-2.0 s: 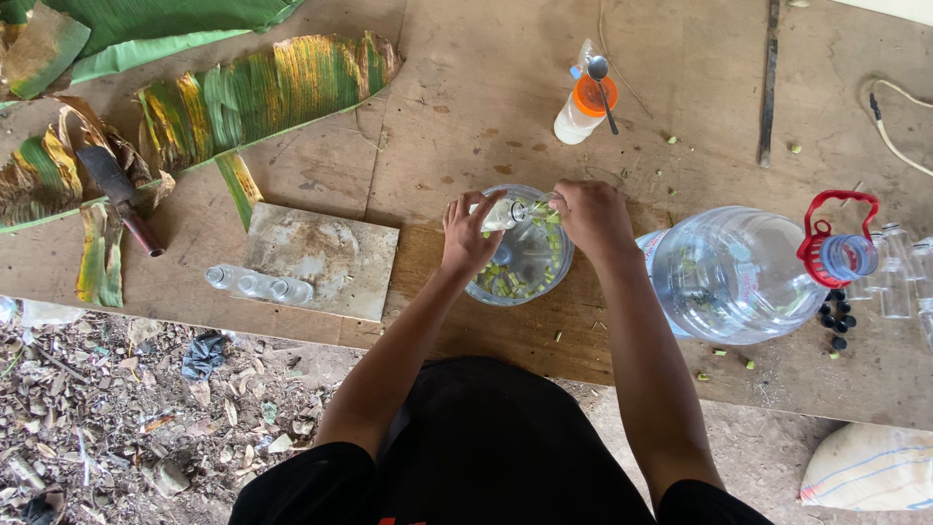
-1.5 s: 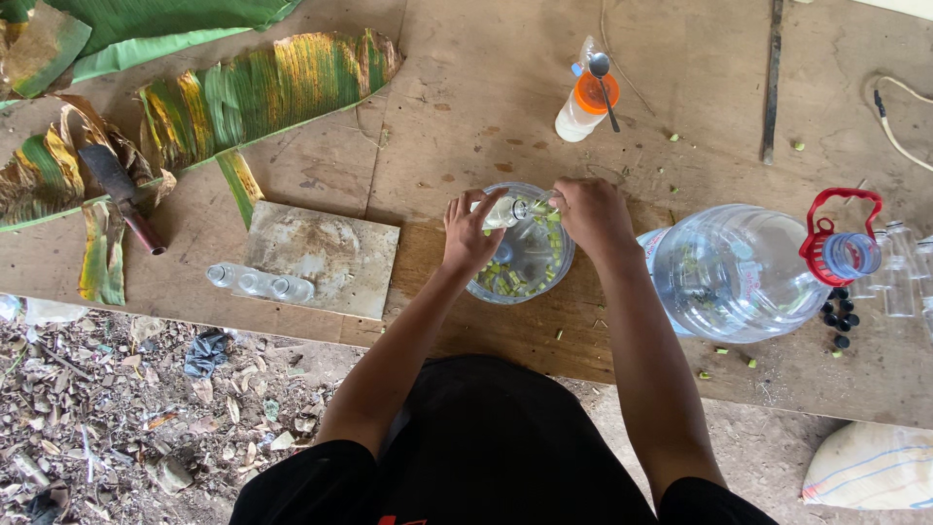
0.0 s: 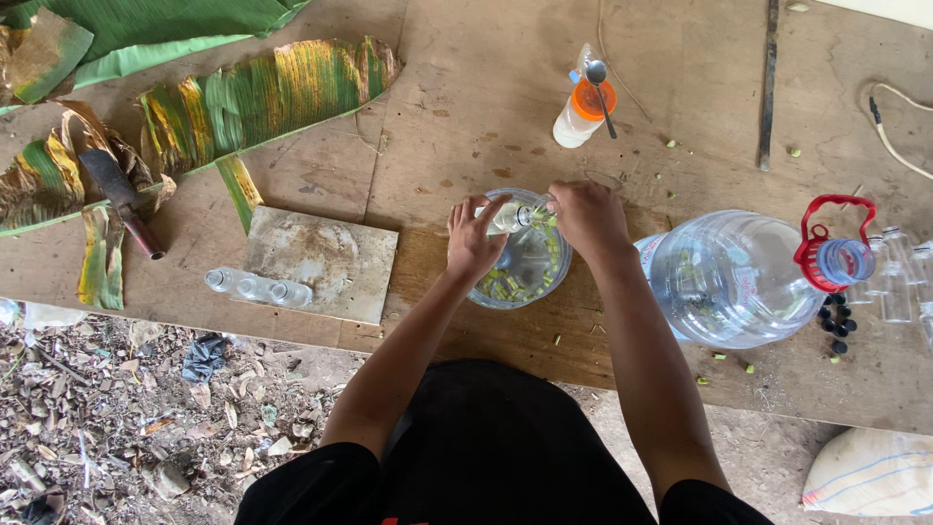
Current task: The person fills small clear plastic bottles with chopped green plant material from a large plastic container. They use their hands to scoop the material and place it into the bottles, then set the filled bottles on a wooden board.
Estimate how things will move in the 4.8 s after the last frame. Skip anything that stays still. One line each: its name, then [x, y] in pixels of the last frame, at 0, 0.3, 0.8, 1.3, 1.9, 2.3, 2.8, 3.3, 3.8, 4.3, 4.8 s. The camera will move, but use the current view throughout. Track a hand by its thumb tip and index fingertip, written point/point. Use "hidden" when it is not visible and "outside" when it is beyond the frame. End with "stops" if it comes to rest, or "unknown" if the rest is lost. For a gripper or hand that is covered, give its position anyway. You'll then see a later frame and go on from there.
small clear plastic bottle: [506, 219] [507, 219] [507, 219] [507, 218] [503, 213] [494, 215] [456, 206] [355, 253] [323, 302] [323, 319] [318, 313]
clear scooping cup: [548, 211] [549, 212] [549, 211] [549, 209] [558, 231] [527, 253] [503, 243] [502, 233] [503, 273] stops
left hand: [502, 235]/[508, 196] [502, 236]/[508, 196] [504, 235]/[509, 197] [506, 234]/[510, 195] [511, 231]/[502, 190] [508, 228]/[493, 194] [474, 213]/[450, 182] [371, 255]/[341, 237] [340, 299]/[301, 290] [335, 326]/[303, 315] [332, 319]/[296, 311]
right hand: [551, 202]/[554, 202] [550, 205]/[556, 202] [552, 202]/[555, 202] [551, 202]/[557, 201] [552, 209]/[559, 209] [531, 232]/[532, 232] [505, 241]/[510, 238] [503, 245]/[509, 229] [351, 276]/[341, 270] [332, 313]/[319, 303] [330, 312]/[314, 299]

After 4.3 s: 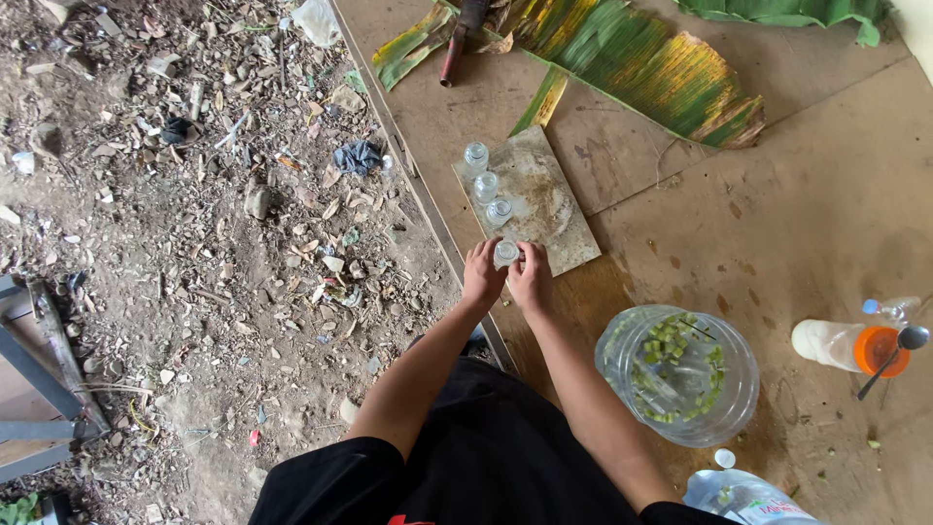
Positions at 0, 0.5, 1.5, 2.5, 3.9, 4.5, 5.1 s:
left hand: [507, 268]/[499, 237] [508, 260]/[497, 228] [535, 268]/[530, 268] [701, 391]/[701, 385] outside outside outside
right hand: [517, 260]/[519, 244] [515, 257]/[519, 237] [544, 249]/[543, 245] [712, 411]/[708, 420] outside outside outside

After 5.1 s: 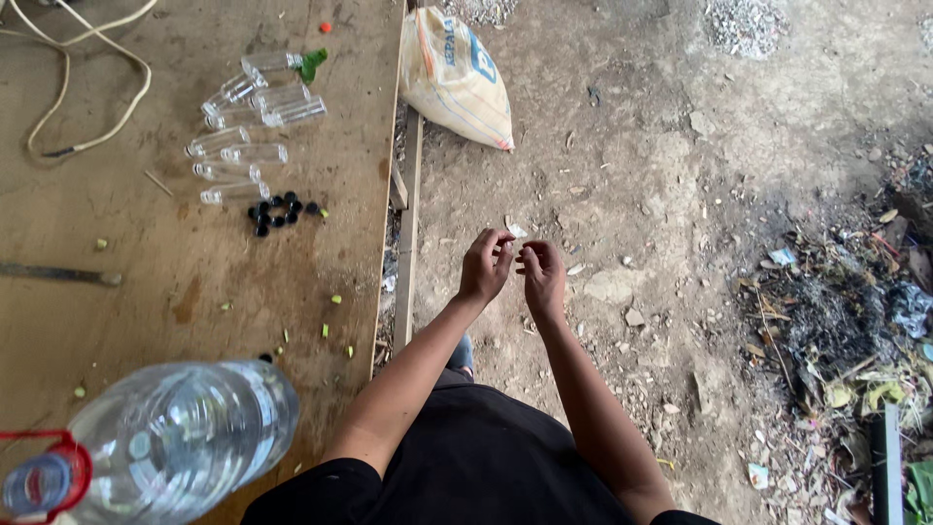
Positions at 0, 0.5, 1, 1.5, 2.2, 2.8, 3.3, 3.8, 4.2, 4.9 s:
small clear plastic bottle: [294, 112] [294, 112] [294, 112] [294, 112] [294, 112] [294, 112] [330, 53] [330, 68] [331, 69] [323, 96]
left hand: [507, 244]/[509, 236] [484, 159]/[488, 153] [476, 71]/[479, 65] [461, 4]/[461, 3] outside [335, 0]/[329, 0] [337, 46]/[322, 46] [338, 52]/[328, 65] [342, 43]/[333, 68] [347, 63]/[334, 72]
right hand: [528, 247]/[525, 246] [507, 159]/[504, 160] [498, 75]/[495, 76] [476, 1]/[473, 7] outside outside [338, 29]/[330, 27] [342, 44]/[331, 44] [336, 42]/[327, 45] [342, 63]/[331, 76]

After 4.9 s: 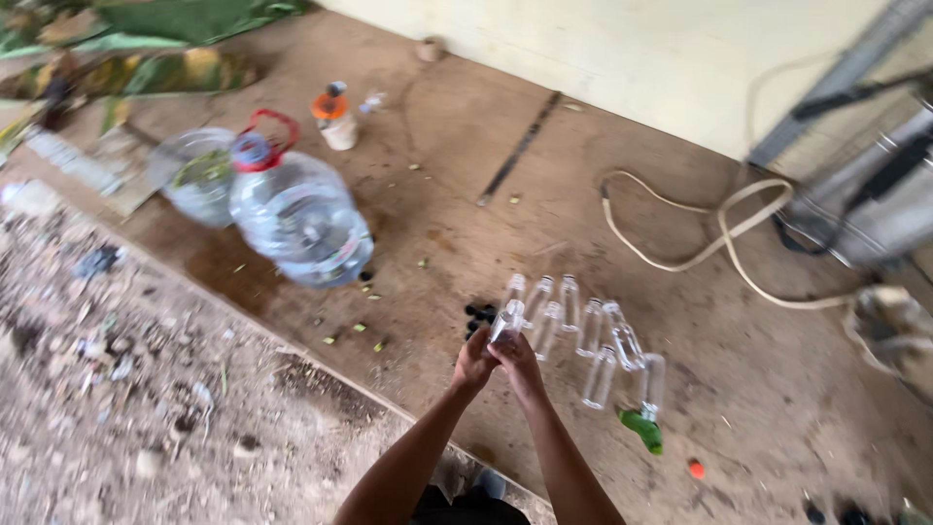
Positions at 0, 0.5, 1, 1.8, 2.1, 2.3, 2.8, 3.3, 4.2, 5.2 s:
small clear plastic bottle: [506, 325] [356, 331] [214, 365] [71, 291] [55, 265] [54, 248] [39, 195] [44, 141] [128, 83] [155, 98]
left hand: [503, 352]/[500, 337] [357, 372]/[343, 349] [208, 385]/[194, 380] [36, 282]/[35, 288] [10, 250]/[20, 258] [9, 232]/[16, 240] outside outside/[4, 126] [86, 68]/[99, 72] [118, 85]/[138, 87]
right hand: [494, 344]/[498, 332] [336, 369]/[341, 346] [202, 374]/[204, 369] [33, 274]/[44, 289] [26, 244]/[28, 257] [22, 226]/[27, 240] [1, 172]/[5, 184] [20, 125]/[24, 132] [165, 138]/[193, 145] [166, 123]/[198, 147]

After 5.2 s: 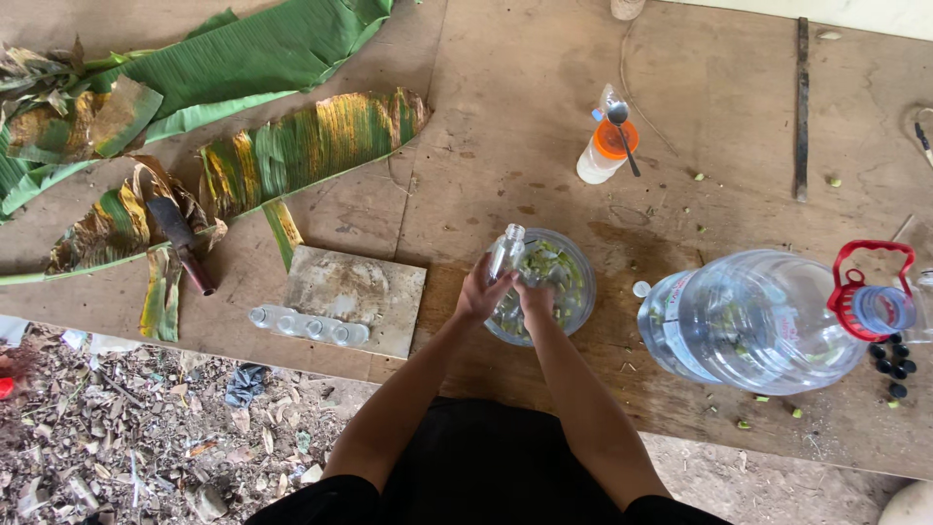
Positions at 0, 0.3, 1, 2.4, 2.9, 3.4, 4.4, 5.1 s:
clear scooping cup: [515, 306] [504, 309] [512, 297] [534, 264] [539, 267] [545, 265] [541, 261] [539, 259]
left hand: [514, 274]/[493, 253] [515, 278]/[483, 250] [507, 273]/[487, 250] [484, 267]/[478, 233] stops
right hand: [511, 275]/[545, 284] [497, 284]/[505, 281] [503, 309]/[521, 287] [534, 256]/[538, 245] [538, 256]/[543, 246] [542, 258]/[544, 249] [539, 257]/[544, 253] [532, 257]/[539, 253]

